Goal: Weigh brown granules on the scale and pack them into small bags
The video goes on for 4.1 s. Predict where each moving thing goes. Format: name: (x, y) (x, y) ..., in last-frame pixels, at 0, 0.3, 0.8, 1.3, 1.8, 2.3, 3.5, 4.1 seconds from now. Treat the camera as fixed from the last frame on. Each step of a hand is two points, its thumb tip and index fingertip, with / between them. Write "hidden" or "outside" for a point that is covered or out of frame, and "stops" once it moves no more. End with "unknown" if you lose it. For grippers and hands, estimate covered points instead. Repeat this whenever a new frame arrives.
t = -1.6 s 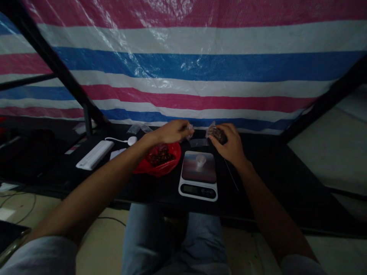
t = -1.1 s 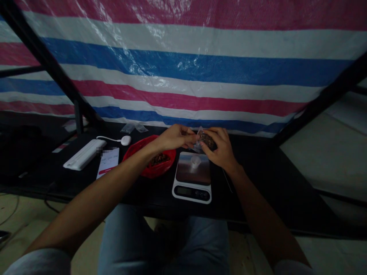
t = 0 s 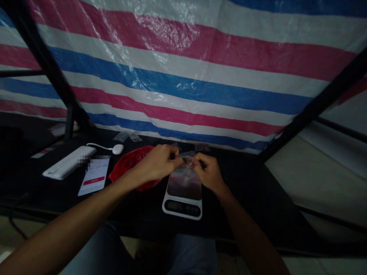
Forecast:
small clear zip bag: (188, 160) (182, 167) (142, 159) (141, 160) hidden hidden (201, 161) (201, 161)
small clear zip bag: (202, 147) (202, 147) (202, 147) (202, 147) (202, 147) (202, 147) (206, 147) (159, 151)
left hand: (181, 161)/(177, 167) (190, 179)/(189, 163) (145, 161)/(145, 155) (137, 158)/(139, 155) unknown
right hand: (190, 163)/(193, 170) (186, 163)/(187, 172) (193, 155)/(196, 167) (195, 154)/(199, 166) (194, 154)/(197, 162) (193, 163)/(190, 163) (210, 152)/(209, 151) (171, 154)/(171, 153)

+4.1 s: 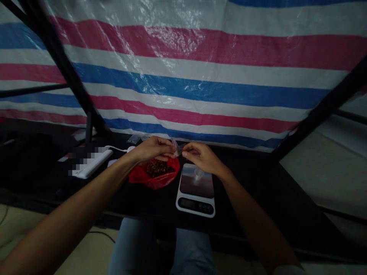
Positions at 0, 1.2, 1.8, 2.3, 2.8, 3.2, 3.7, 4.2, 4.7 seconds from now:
small clear zip bag: (175, 149) (152, 157) (152, 161) (152, 161) (152, 161) (152, 161) (158, 152) (189, 138) (201, 149)
left hand: (178, 149)/(176, 151) (162, 160)/(160, 158) (151, 162)/(152, 155) (149, 162)/(152, 156) unknown
right hand: (182, 153)/(183, 152) (176, 153)/(178, 162) (202, 153)/(203, 161) (202, 154)/(204, 163) (202, 154)/(204, 162) (202, 154)/(205, 162) (206, 151)/(208, 159) (211, 147)/(212, 156) (213, 147)/(214, 156)

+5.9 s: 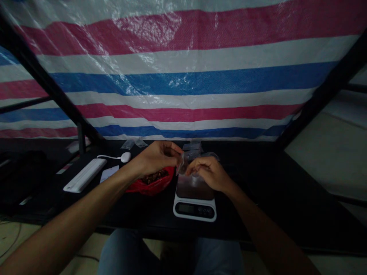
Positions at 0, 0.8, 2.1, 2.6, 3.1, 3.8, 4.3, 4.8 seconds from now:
small clear zip bag: (182, 164) (183, 176) hidden (146, 163) (146, 164) (182, 151) stops
left hand: (181, 165)/(182, 156) (192, 200)/(190, 160) unknown
right hand: (192, 167)/(188, 176) (187, 174)/(191, 182) (193, 156)/(188, 161) (199, 154)/(189, 159) (200, 153)/(190, 157) (206, 148)/(196, 152) (194, 157)/(189, 159) (164, 168)/(164, 162)

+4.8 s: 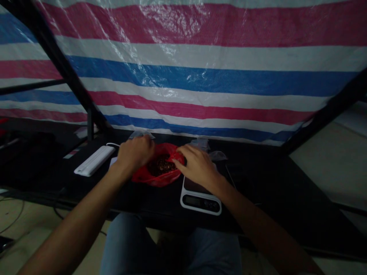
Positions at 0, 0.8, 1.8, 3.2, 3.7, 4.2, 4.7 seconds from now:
red plastic bag of granules: (159, 166) (152, 168) (152, 177) (155, 174) stops
left hand: (155, 143)/(149, 146) (136, 167)/(139, 158) (154, 191)/(158, 161) (159, 178)/(162, 164) (158, 173)/(162, 168) (161, 174)/(166, 168) (162, 184)/(170, 176)
right hand: (175, 160)/(175, 155) (182, 144)/(182, 142) (169, 175)/(161, 170) (165, 177)/(159, 173) (169, 171)/(165, 171) (168, 164)/(164, 166) (203, 165)/(197, 169)

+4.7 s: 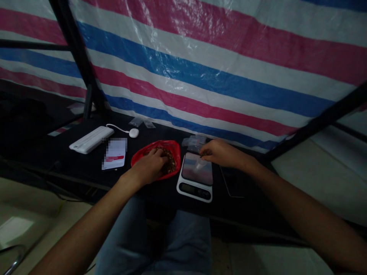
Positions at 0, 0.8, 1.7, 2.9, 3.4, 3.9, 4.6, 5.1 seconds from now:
left hand: (161, 170)/(169, 165) (161, 162)/(169, 162) (159, 159)/(164, 158) (197, 153)/(200, 155) (204, 160)/(205, 164) (208, 160)/(210, 162) (166, 156)/(171, 158) (199, 155)/(203, 157)
right hand: (203, 158)/(197, 160) (202, 158)/(197, 160) (167, 160)/(162, 160) (204, 158)/(201, 160) (208, 146)/(208, 148) stops

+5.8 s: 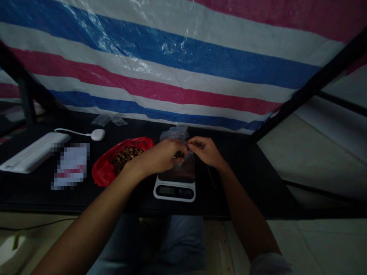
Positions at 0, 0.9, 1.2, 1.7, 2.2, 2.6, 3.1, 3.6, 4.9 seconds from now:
small clear zip bag: (166, 135) (166, 135) (166, 135) (166, 135) (166, 135) (166, 135) (172, 135) (168, 134) (162, 158)
left hand: (181, 158)/(188, 159) (169, 154)/(175, 151) (168, 160)/(174, 157) (183, 155)/(187, 149) (179, 149)/(185, 145) (171, 143)/(175, 132) (172, 145)/(177, 135) (174, 129)/(175, 126) (163, 162)/(164, 138)
right hand: (187, 146)/(185, 147) (185, 152)/(183, 152) (187, 149)/(184, 150) (187, 148)/(185, 150) (189, 148)/(188, 150) (210, 176)/(206, 173) (213, 174)/(207, 176) (215, 179)/(208, 178) (183, 152)/(179, 151)

